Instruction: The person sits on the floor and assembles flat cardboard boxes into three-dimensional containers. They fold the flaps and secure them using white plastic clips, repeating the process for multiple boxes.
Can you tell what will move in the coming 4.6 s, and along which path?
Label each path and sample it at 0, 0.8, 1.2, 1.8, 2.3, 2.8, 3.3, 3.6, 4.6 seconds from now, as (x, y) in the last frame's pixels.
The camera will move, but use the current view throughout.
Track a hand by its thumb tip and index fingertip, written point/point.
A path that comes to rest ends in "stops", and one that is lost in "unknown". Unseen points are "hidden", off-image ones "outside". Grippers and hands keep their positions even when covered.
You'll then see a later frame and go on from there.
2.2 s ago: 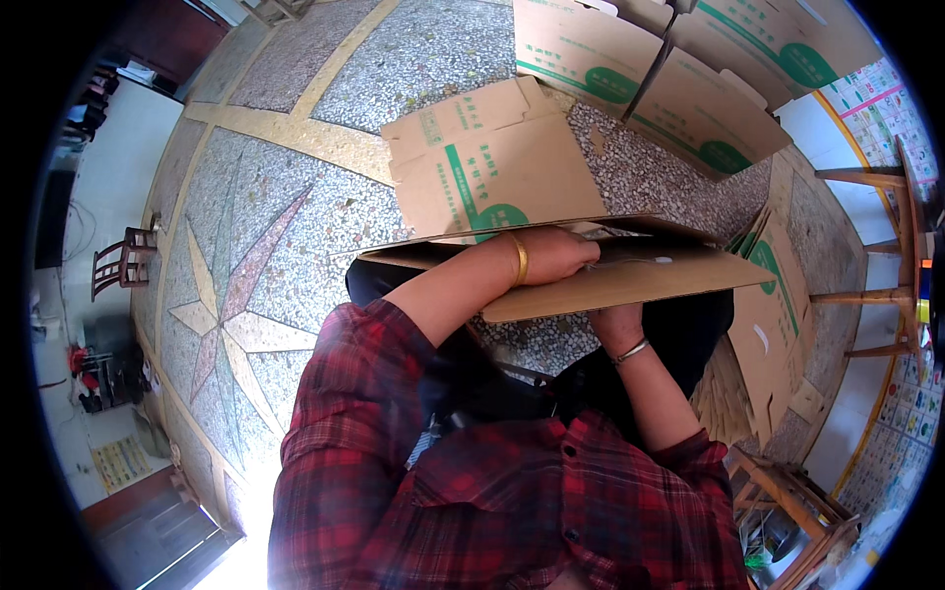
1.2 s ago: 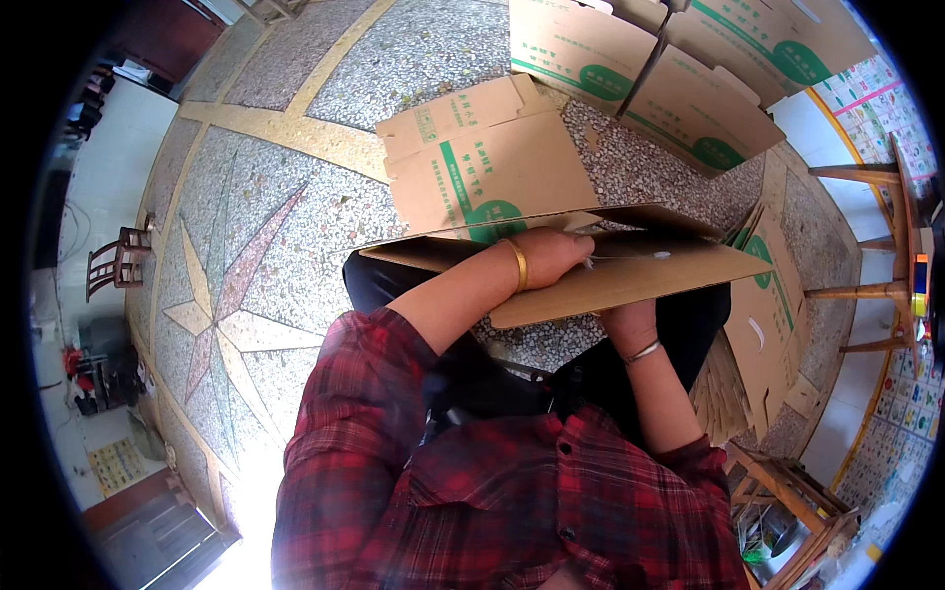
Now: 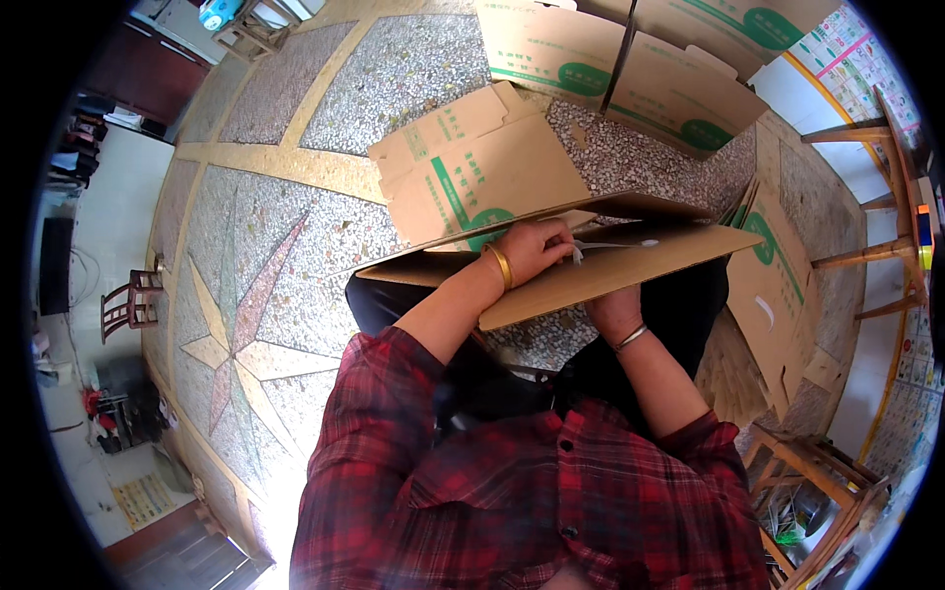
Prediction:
flat cardboard box with white handle: (591, 257) (593, 256) (567, 262) (556, 267) (555, 268) (575, 244) (573, 235) (575, 240) (654, 133)
white cord handle: (607, 246) (608, 249) (586, 254) (578, 280) (583, 273) (583, 250) (628, 255) (654, 258) (786, 251)
left hand: (569, 251)/(566, 248) (573, 259)/(570, 257) (562, 263)/(561, 260) (559, 279)/(557, 276) (572, 279)/(561, 275) (566, 260)/(571, 244) (562, 293)/(567, 261) (551, 299)/(569, 266) (459, 253)/(487, 238)
right hand: (585, 274)/(586, 262) (592, 277)/(592, 267) (605, 265)/(605, 256) (599, 278)/(602, 276) (603, 268)/(607, 264) (645, 306)/(654, 295) (635, 281)/(630, 268) (669, 288)/(668, 269) (812, 232)/(816, 221)

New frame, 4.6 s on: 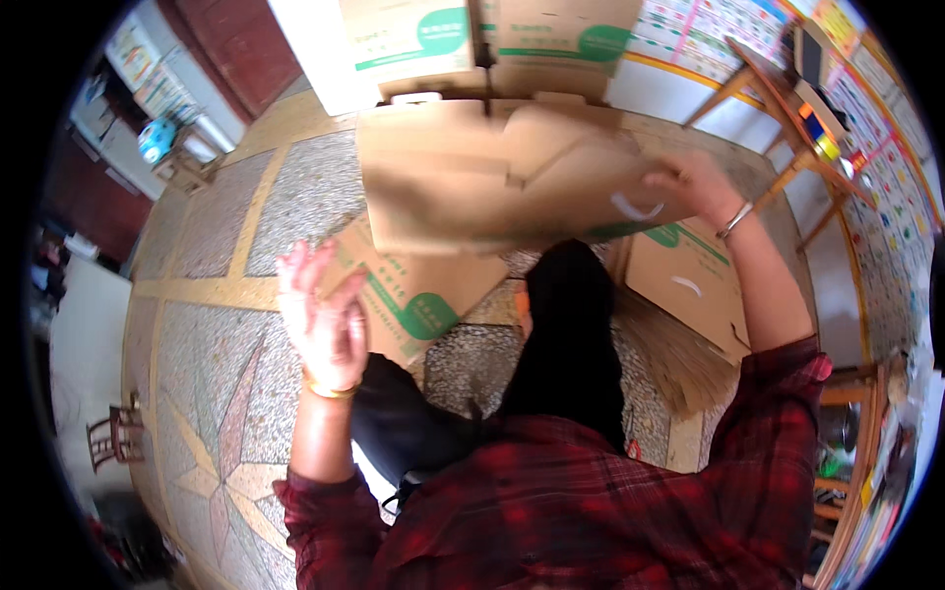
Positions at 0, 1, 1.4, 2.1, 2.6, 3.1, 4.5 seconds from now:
flat cardboard box with white handle: (509, 177) (678, 273) (680, 253) (606, 182) stops
flat cardboard box with green print: (406, 283) (406, 283) (406, 283) (406, 283) (385, 275) (379, 269) (317, 204)
white cord handle: (636, 211) (682, 300) (696, 283) hidden hidden hidden (688, 279)
left hand: (349, 289)/(359, 272) (387, 326)/(392, 322) (377, 325)/(378, 323) (397, 367)/(403, 375) (391, 369)/(399, 375) (363, 365)/(373, 372) (230, 385)/(232, 356)
right hand: (649, 181)/(653, 173) (706, 328)/(699, 330) (705, 309)/(701, 327) (546, 239)/(537, 231) (525, 232)/(517, 226) (526, 239)/(518, 232) (516, 189)/(508, 202)

